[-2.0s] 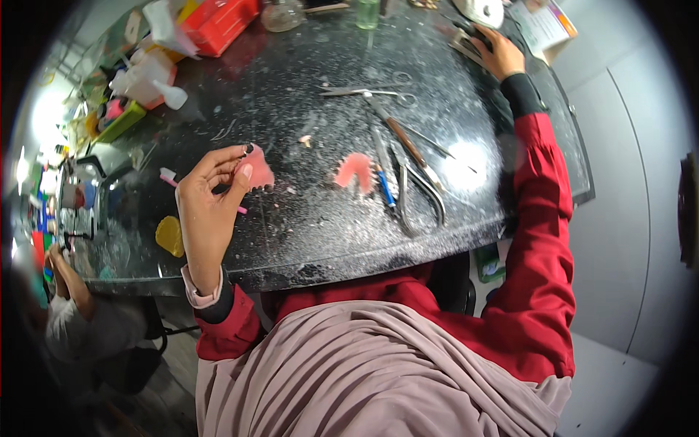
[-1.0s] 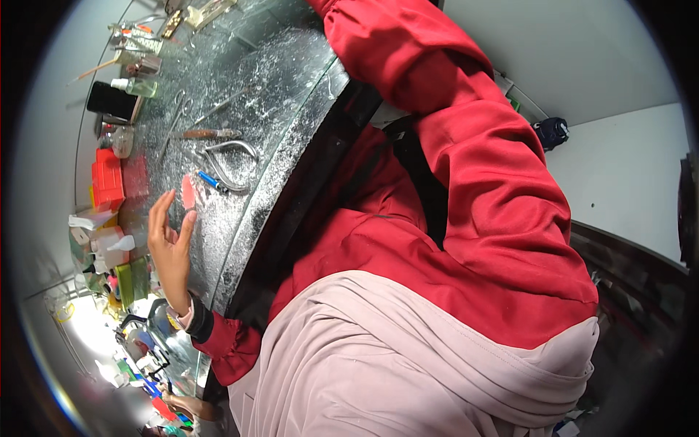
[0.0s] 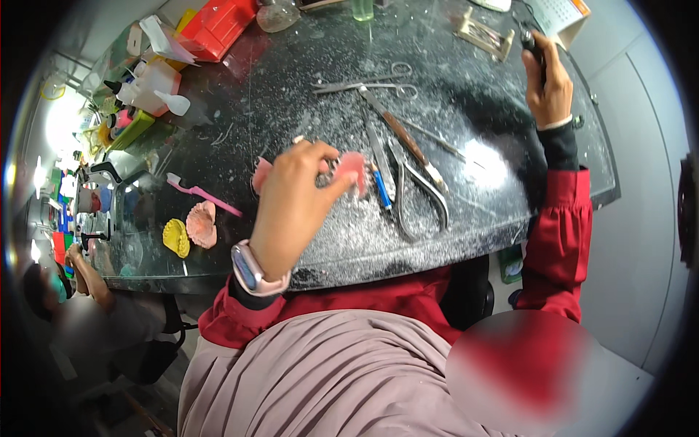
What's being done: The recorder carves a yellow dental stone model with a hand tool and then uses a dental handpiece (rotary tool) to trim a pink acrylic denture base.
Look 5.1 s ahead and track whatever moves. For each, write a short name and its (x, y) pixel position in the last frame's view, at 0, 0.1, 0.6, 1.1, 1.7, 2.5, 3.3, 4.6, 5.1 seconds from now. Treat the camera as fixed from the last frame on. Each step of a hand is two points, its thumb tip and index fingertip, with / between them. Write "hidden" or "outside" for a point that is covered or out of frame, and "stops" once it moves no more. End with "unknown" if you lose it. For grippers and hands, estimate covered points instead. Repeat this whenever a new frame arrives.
pink U-shaped denture base with wire clasps: (351, 167) (358, 168) (287, 79) (306, 98) (329, 105) (322, 100) (320, 100) (336, 106) (309, 91)
dental rotary handpiece: (532, 48) (531, 54) (477, 24) (385, 120) (379, 126) (386, 138) (391, 131) stops
left hand: (345, 173)/(332, 158) (352, 173)/(338, 157) (269, 86)/(285, 74) (291, 104)/(298, 113) (316, 122)/(318, 116) (308, 109)/(312, 110) (306, 99)/(315, 109) (299, 125)/(307, 129) (297, 96)/(305, 100)
right hand: (529, 53)/(534, 38) (523, 58)/(527, 42) (462, 27)/(459, 29) (349, 162)/(384, 112) (352, 166)/(374, 121) (355, 174)/(374, 132) (357, 177)/(376, 133) (365, 170)/(380, 117) (358, 176)/(382, 120)

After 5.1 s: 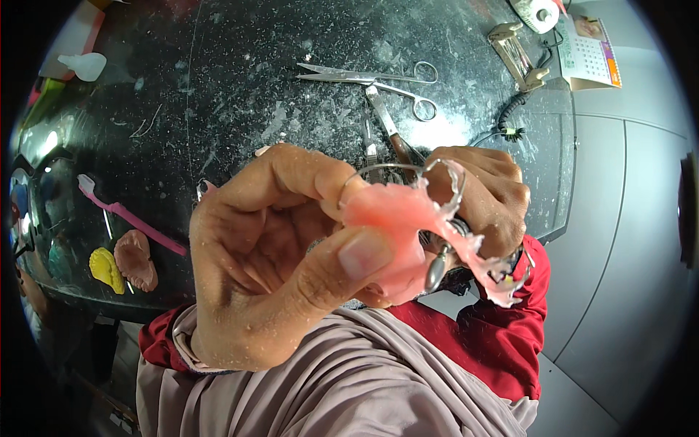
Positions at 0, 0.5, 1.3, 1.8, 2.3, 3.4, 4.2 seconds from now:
pink U-shaped denture base with wire clasps: (402, 219) (408, 226) (398, 197) (370, 186) (383, 183) (433, 243) (413, 205)
dental rotary handpiece: (454, 235) (452, 250) (448, 237) (444, 236) (440, 248) (457, 214) (426, 235)
left hand: (390, 250)/(357, 185) (406, 250)/(342, 185) (370, 227)/(333, 151) (364, 270)/(350, 189) (324, 233)/(325, 191) (361, 260)/(348, 211) (385, 240)/(349, 208)
right hand: (394, 285)/(435, 203) (401, 293)/(427, 216) (396, 286)/(439, 212) (372, 272)/(424, 210) (374, 285)/(417, 208) (414, 320)/(446, 216) (396, 273)/(439, 191)

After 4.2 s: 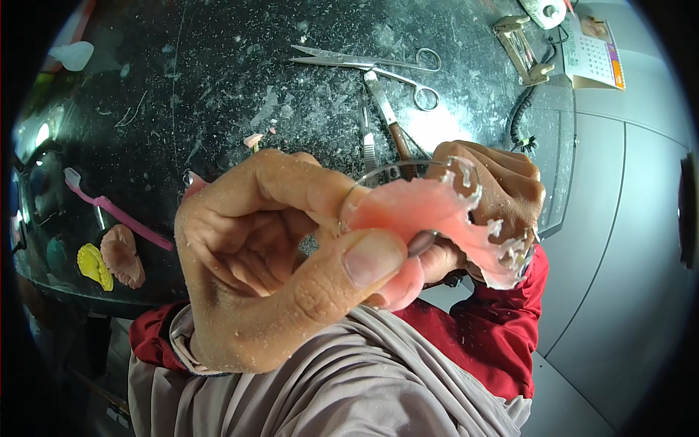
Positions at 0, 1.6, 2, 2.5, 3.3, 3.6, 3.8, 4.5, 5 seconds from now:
pink U-shaped denture base with wire clasps: (421, 211) (405, 192) (399, 190) (400, 192) (390, 195) stops
dental rotary handpiece: (428, 237) (405, 219) (406, 221) (407, 218) (400, 224) (397, 223) (396, 219) (399, 233) (402, 234)
left hand: (388, 255)/(344, 211) (368, 231)/(344, 209) (362, 222)/(337, 205) (366, 229)/(341, 209) (359, 225)/(328, 202) (348, 226)/(319, 192) (351, 219)/(321, 187) (315, 210)/(326, 178) (321, 211)/(328, 174)
right hand: (394, 279)/(443, 188) (391, 270)/(434, 183) (388, 271)/(420, 188) (390, 284)/(427, 182) (389, 271)/(418, 179) (390, 266)/(427, 187) (385, 267)/(419, 186) (378, 242)/(420, 179) (374, 240)/(417, 186)

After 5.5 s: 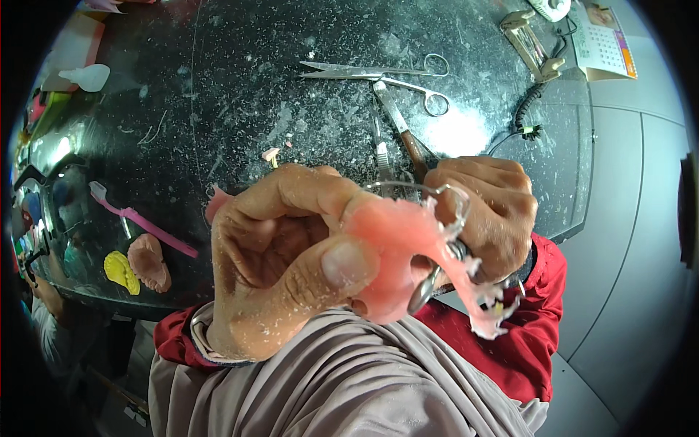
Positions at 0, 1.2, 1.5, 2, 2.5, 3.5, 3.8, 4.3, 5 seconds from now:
pink U-shaped denture base with wire clasps: (402, 236) (419, 251) (404, 219) (402, 222) (403, 224) (404, 251) (403, 229) (396, 209) (370, 188)
dental rotary handpiece: (450, 257) (450, 286) (445, 266) (438, 267) (436, 265) (435, 287) (436, 276) (421, 246) (504, 252)
left hand: (354, 250)/(351, 197) (411, 290)/(369, 228) (381, 262)/(359, 206) (368, 243)/(341, 214) (370, 246)/(341, 211) (367, 279)/(344, 231) (344, 288)/(348, 222) (349, 235)/(339, 197) (364, 240)/(311, 225)
right hand: (393, 276)/(431, 215) (411, 267)/(434, 224) (437, 236)/(444, 198) (436, 240)/(441, 199) (441, 239)/(443, 198) (397, 254)/(448, 210) (405, 230)/(443, 204) (388, 232)/(431, 198) (421, 256)/(428, 187)

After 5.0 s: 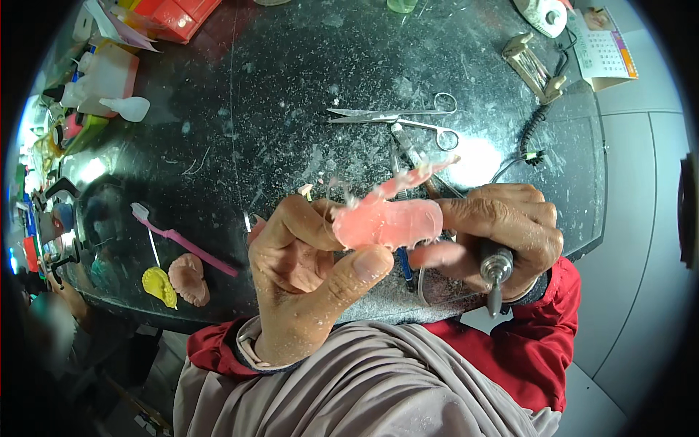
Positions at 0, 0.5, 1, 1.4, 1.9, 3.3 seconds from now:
pink U-shaped denture base with wire clasps: (384, 216) (416, 305) (385, 290) (394, 309) (399, 320) (409, 323)
dental rotary handpiece: (496, 263) (521, 256) (484, 257) (434, 260) (436, 264) (430, 247)
left hand: (380, 256)/(339, 245) (382, 392)/(407, 240) (392, 379)/(378, 198) (424, 349)/(404, 231) (425, 334)/(397, 247) (430, 312)/(404, 267)
right hand: (426, 269)/(431, 213) (475, 264)/(456, 251) (431, 302)/(465, 228) (397, 295)/(440, 228) (405, 296)/(435, 236) (401, 288)/(426, 236)

